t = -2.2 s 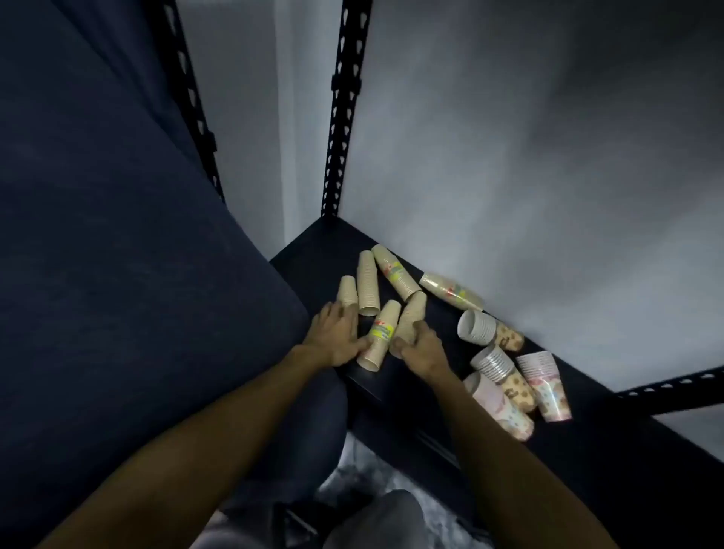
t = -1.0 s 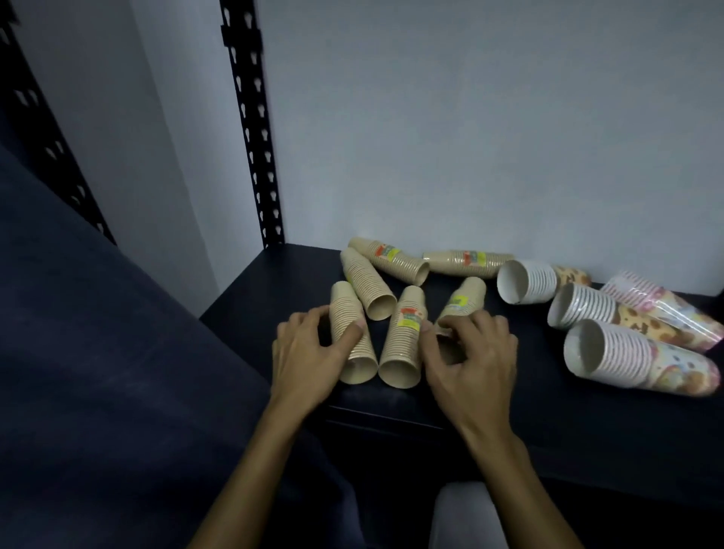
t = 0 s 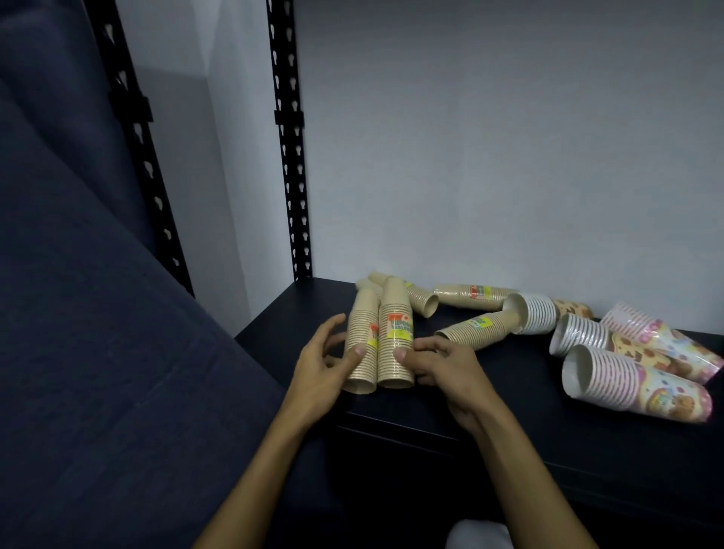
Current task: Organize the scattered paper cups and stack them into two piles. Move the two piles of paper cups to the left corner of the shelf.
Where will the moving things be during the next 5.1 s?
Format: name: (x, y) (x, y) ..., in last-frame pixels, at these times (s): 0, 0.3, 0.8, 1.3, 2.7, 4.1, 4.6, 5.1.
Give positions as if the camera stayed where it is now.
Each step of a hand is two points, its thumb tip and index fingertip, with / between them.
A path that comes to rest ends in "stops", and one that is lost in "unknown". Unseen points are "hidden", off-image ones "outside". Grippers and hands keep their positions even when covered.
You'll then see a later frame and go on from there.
beige paper cup stack: (363, 337) (365, 320) (357, 327) (356, 326) (277, 324) (259, 299) stops
beige paper cup stack: (396, 333) (401, 320) (395, 327) (394, 327) (316, 319) (291, 294) stops
left hand: (366, 347)/(345, 314) (359, 347)/(352, 300) (370, 360)/(344, 311) (358, 360)/(345, 312) (294, 357)/(271, 321) (279, 336)/(232, 307) (294, 369)/(276, 354) (374, 316)/(343, 308)
right hand: (394, 357)/(403, 348) (395, 359)/(406, 326) (385, 364)/(398, 329) (386, 365)/(399, 329) (307, 358)/(318, 332) (281, 340)/(306, 314) (348, 374)/(347, 355) (403, 339)/(401, 318)

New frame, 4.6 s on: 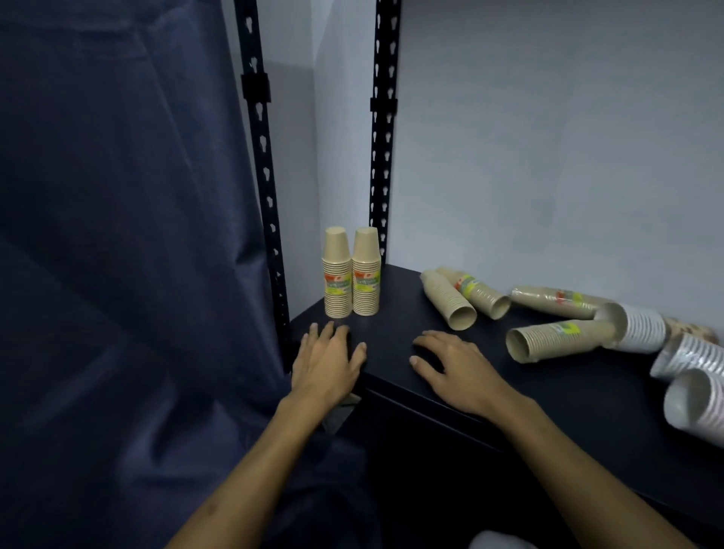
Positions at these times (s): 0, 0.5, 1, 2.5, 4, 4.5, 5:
beige paper cup stack: (448, 300) (448, 300) (449, 301) (436, 289) (441, 288) (442, 288) (396, 303)
beige paper cup stack: (475, 292) (475, 292) (469, 283) (469, 289) (476, 294) (475, 294) (432, 303)
left hand: (361, 341)/(345, 326) (445, 303)/(414, 293) (457, 293)/(436, 285) (449, 316)/(438, 282) (443, 315)/(436, 290) (443, 319)/(435, 286) (401, 335)/(393, 300)
right hand: (412, 355)/(413, 338) (473, 331)/(474, 310) (480, 302)/(490, 289) (462, 338)/(466, 297) (457, 329)/(470, 297) (455, 334)/(477, 298) (417, 344)/(432, 315)

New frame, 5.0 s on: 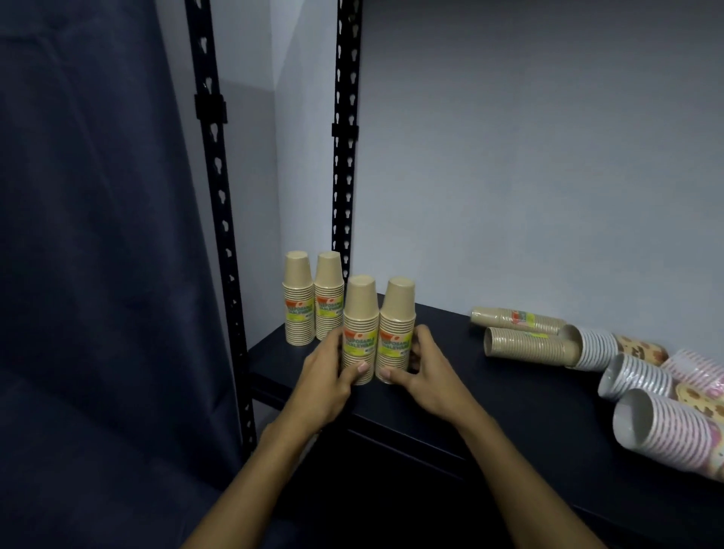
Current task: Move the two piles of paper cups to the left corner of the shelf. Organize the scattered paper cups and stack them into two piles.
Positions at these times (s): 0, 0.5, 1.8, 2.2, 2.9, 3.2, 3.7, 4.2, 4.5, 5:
beige paper cup stack: (360, 329) (295, 316) stops
beige paper cup stack: (396, 329) (330, 315) stops
beige paper cup stack: (517, 321) (517, 321) (517, 321) (517, 321) (517, 321) (518, 319) (492, 322) (443, 322) (438, 322) (444, 308)
beige paper cup stack: (531, 346) (531, 346) (531, 346) (531, 346) (531, 346) (526, 344) (512, 346) (509, 349) (490, 350) (485, 319)
left hand: (365, 363)/(356, 326) (302, 349)/(290, 328) (327, 384)/(270, 339) (381, 400)/(344, 369) (484, 328)/(469, 310) (490, 320)/(486, 306) (469, 331)/(460, 319) (414, 306)/(405, 306) (428, 319)/(400, 313) (437, 284)/(423, 270)
right hand: (381, 372)/(397, 340) (318, 353)/(333, 326) (347, 372)/(360, 356) (427, 404)/(435, 374) (506, 374)/(531, 330) (500, 358)/(521, 325) (494, 363)/(499, 333) (504, 326)/(545, 342) (489, 332)/(531, 331) (486, 331)/(527, 302)

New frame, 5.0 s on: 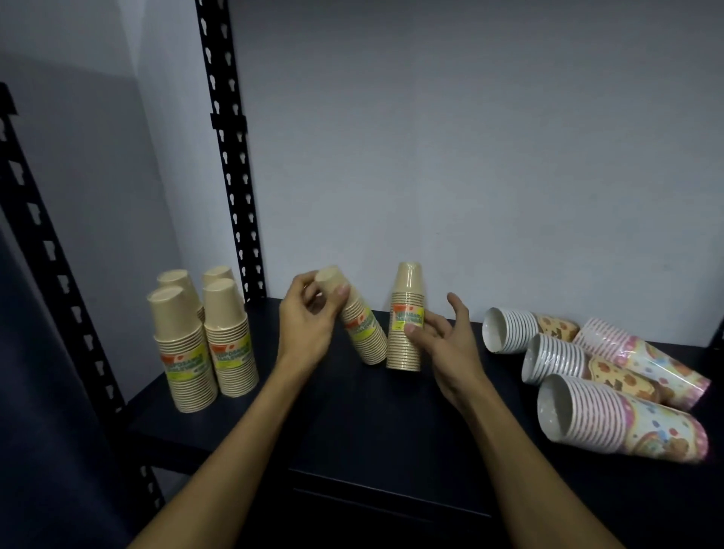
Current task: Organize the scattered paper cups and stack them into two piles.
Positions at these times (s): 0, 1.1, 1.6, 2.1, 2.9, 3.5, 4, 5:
beige paper cup stack: (353, 316) (354, 323) (354, 323) (354, 323) (264, 370) (192, 375) stops
beige paper cup stack: (406, 317) (392, 325) (391, 325) (390, 326) (312, 359) (250, 361) stops
left hand: (344, 289)/(330, 275) (368, 362)/(345, 320) (374, 362)/(350, 327) (368, 359)/(350, 330) (292, 407)/(266, 375) (228, 414)/(186, 387) (223, 412)/(186, 395) (220, 423)/(181, 417)
right hand: (406, 332)/(446, 293) (383, 361)/(391, 322) (375, 367)/(388, 333) (374, 370)/(391, 334) (300, 412)/(308, 364) (241, 420)/(263, 380) (240, 414)/(254, 368) (236, 424)/(266, 378)

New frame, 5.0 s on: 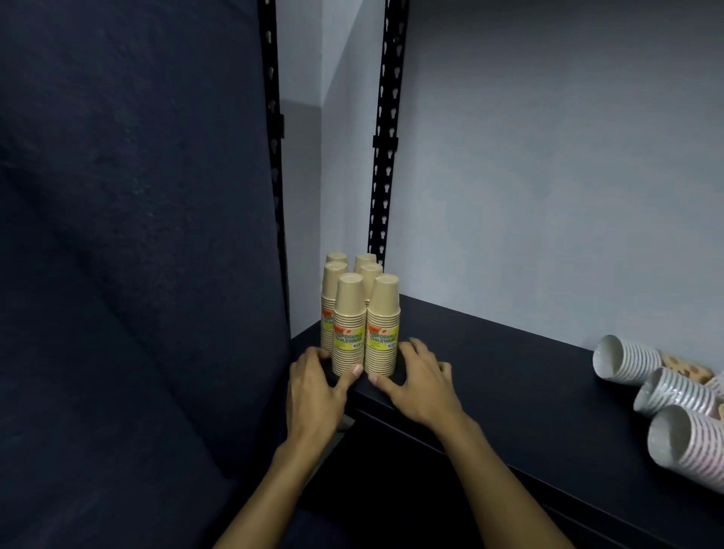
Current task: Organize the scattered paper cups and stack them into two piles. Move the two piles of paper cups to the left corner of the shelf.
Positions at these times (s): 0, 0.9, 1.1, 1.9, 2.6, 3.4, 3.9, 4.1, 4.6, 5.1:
brown birthday cup stack: (682, 395) (682, 395) (682, 395) (682, 395) outside outside outside outside outside outside
pink patterned cup stack: (690, 447) (690, 447) (690, 447) (690, 447) (720, 480) outside outside outside outside outside
left hand: (361, 367)/(332, 356) (518, 438)/(505, 409) (569, 457)/(554, 422) (602, 445)/(590, 417) outside outside outside outside outside outside
right hand: (371, 371)/(391, 346) (548, 478)/(554, 467) (629, 520)/(633, 506) outside outside outside outside outside outside outside

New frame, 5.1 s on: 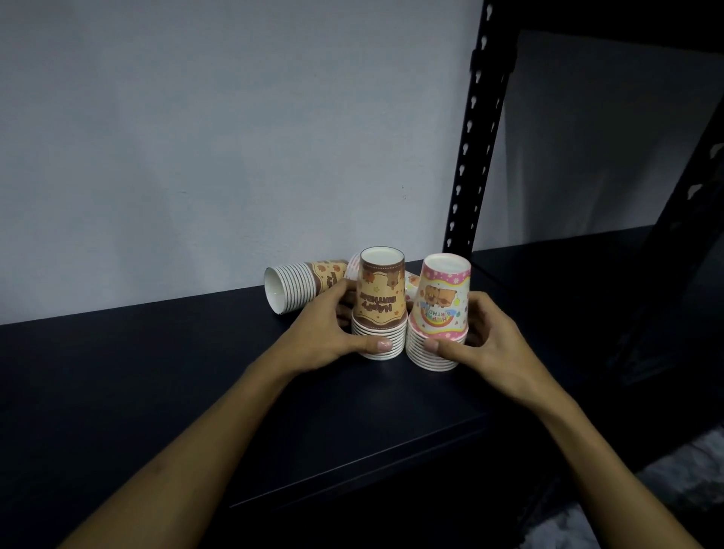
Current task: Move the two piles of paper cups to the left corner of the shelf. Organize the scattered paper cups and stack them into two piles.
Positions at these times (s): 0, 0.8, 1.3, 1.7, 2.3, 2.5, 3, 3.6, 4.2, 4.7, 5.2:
brown birthday cup stack: (380, 302) (462, 303) (481, 282) (469, 276) stops
pink patterned cup stack: (439, 311) (523, 308) (541, 289) (524, 282) (518, 278) stops
brown birthday cup stack: (305, 284) (305, 284) (305, 284) (305, 284) (305, 284) (305, 284) (305, 284) (310, 278) (300, 269) (287, 281) (290, 287)
pink patterned cup stack: (411, 284) (411, 284) (411, 284) (411, 284) (411, 284) (411, 284) (411, 284) (367, 283) (365, 280) (351, 303) (365, 305)
left hand: (391, 347)/(375, 287) (484, 346)/(450, 294) (498, 319)/(468, 279) (482, 309)/(456, 273) (481, 305)/(448, 275) (484, 307)/(445, 266) (468, 366)/(438, 333) (324, 307)/(304, 278) (295, 287)/(272, 255) (294, 315)/(255, 270) (313, 322)/(279, 279)
right hand: (429, 348)/(443, 302) (510, 339)/(528, 294) (526, 315)/(555, 276) (511, 304)/(535, 268) (511, 300)/(535, 264) (504, 306)/(549, 265) (505, 357)/(516, 337) (382, 320)/(395, 280) (391, 305)/(394, 275) (379, 328)/(381, 290) (382, 326)/(400, 296)

